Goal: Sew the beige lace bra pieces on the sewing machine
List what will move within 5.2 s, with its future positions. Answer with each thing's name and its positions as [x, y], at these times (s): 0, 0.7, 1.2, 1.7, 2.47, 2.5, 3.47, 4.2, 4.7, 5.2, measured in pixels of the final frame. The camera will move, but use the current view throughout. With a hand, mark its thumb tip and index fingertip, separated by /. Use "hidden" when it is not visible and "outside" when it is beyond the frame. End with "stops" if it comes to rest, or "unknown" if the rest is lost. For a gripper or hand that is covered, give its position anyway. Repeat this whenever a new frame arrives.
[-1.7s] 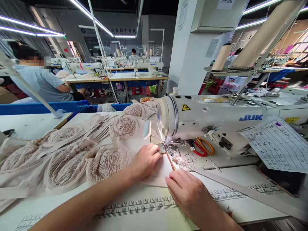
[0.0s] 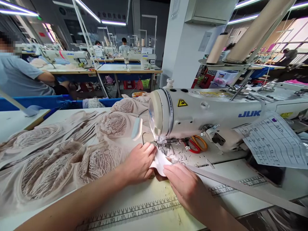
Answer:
beige lace bra piece: [84, 164] [82, 165] [87, 161] [87, 161] [85, 156] [85, 156] [94, 154] [103, 155] [99, 159] [102, 159]
long beige elastic strip: [231, 184] [231, 184] [231, 184] [231, 184] [231, 184] [231, 184] [231, 184] [231, 184] [231, 184] [240, 188]
left hand: [154, 166]/[156, 154] [155, 169]/[155, 170] [152, 159]/[156, 158] [151, 158]/[156, 157] [137, 154]/[147, 149] [132, 158]/[143, 151] [103, 127]/[105, 125] [150, 134]/[153, 136] [141, 194]/[155, 176] [146, 184]/[153, 173]
right hand: [174, 176]/[162, 174] [170, 174]/[161, 167] [167, 168]/[158, 160] [167, 169]/[158, 163] [170, 171]/[160, 163] [170, 171]/[160, 163] [152, 190]/[151, 189] [154, 188]/[154, 192] [153, 196]/[147, 201] [199, 176]/[193, 169]

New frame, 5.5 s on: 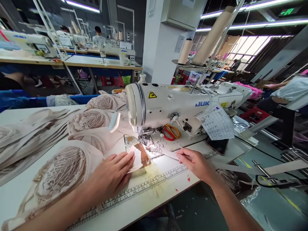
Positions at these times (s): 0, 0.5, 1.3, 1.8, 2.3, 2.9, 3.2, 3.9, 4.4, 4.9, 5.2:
beige lace bra piece: [82, 154] [78, 157] [81, 157] [81, 157] [81, 157] [81, 157] [78, 158] [88, 158] [88, 156] [88, 153] [88, 151]
long beige elastic strip: [202, 163] [205, 166] [212, 166] [212, 164] [212, 163] [198, 159] stops
left hand: [128, 172]/[135, 162] [128, 172]/[135, 161] [169, 177]/[170, 181] [178, 153]/[180, 167] [179, 154]/[180, 168] [160, 197]/[167, 187] [122, 186]/[138, 168] [135, 166]/[141, 153] [135, 162]/[141, 148] [135, 159]/[140, 145] [132, 159]/[140, 145]
right hand: [179, 154]/[177, 158] [177, 156]/[177, 162] [187, 158]/[182, 158] [188, 160]/[183, 154] [193, 159]/[184, 152] [179, 171]/[171, 165] [137, 185]/[130, 185] [157, 160]/[148, 162] [158, 161]/[146, 161] stops

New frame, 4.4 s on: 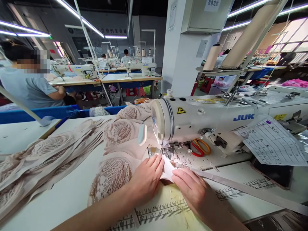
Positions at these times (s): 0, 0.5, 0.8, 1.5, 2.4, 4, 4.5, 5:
beige lace bra piece: [118, 164] [118, 161] [119, 159] [118, 156] [119, 152] [118, 130] stops
beige lace bra piece: [46, 146] [46, 146] [46, 146] [46, 146] [46, 146] [15, 179] [28, 168] [75, 166]
left hand: [159, 176]/[164, 160] [158, 172]/[163, 158] [156, 172]/[163, 158] [163, 170]/[163, 170] [159, 157]/[160, 158] [75, 143]/[69, 142] [107, 167]/[104, 161] [129, 192]/[128, 173]
right hand: [186, 180]/[172, 178] [183, 178]/[170, 176] [185, 178]/[171, 176] [174, 169]/[166, 167] [175, 170]/[165, 165] unknown

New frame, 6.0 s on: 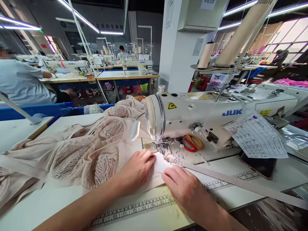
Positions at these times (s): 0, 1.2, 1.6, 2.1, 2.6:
beige lace bra piece: [91, 164] [90, 160] [91, 157] [95, 155] [94, 152]
left hand: [152, 167]/[156, 161] [154, 173]/[157, 160] [153, 167]/[155, 158] [154, 170]/[155, 169] [151, 159]/[152, 159]
right hand: [174, 180]/[165, 182] [172, 176]/[161, 174] [166, 172]/[157, 172] [167, 174]/[159, 166] [164, 166]/[157, 160]

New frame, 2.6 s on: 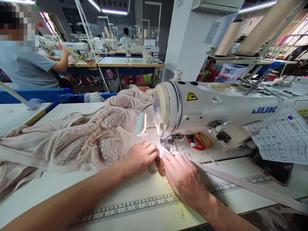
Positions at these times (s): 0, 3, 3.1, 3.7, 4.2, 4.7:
beige lace bra piece: [91, 150] [111, 147] [109, 148] [106, 158] [111, 154] [113, 151]
left hand: [156, 155]/[156, 154] [154, 131]/[155, 133] [153, 130]/[155, 131] [147, 186]/[153, 170] [155, 170]/[163, 156] [155, 167]/[164, 152]
right hand: [170, 164]/[162, 156] [170, 171]/[165, 177] [158, 184]/[160, 188] [172, 181]/[166, 187] [186, 175]/[172, 174] [184, 173]/[171, 172]

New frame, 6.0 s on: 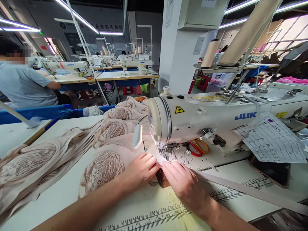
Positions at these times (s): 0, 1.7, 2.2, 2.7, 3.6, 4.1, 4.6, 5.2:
beige lace bra piece: [111, 160] [119, 129] [122, 122] stops
beige lace bra piece: [26, 164] [26, 164] outside outside [82, 188] [78, 189] [79, 190] [80, 187]
left hand: [157, 167]/[156, 169] [132, 141]/[134, 136] [97, 131]/[97, 123] [75, 162]/[80, 162] [163, 173]/[161, 173] [151, 162]/[153, 163] [155, 184]/[158, 165] [152, 174]/[158, 160]
right hand: [172, 172]/[163, 166] [167, 182]/[159, 174] unknown

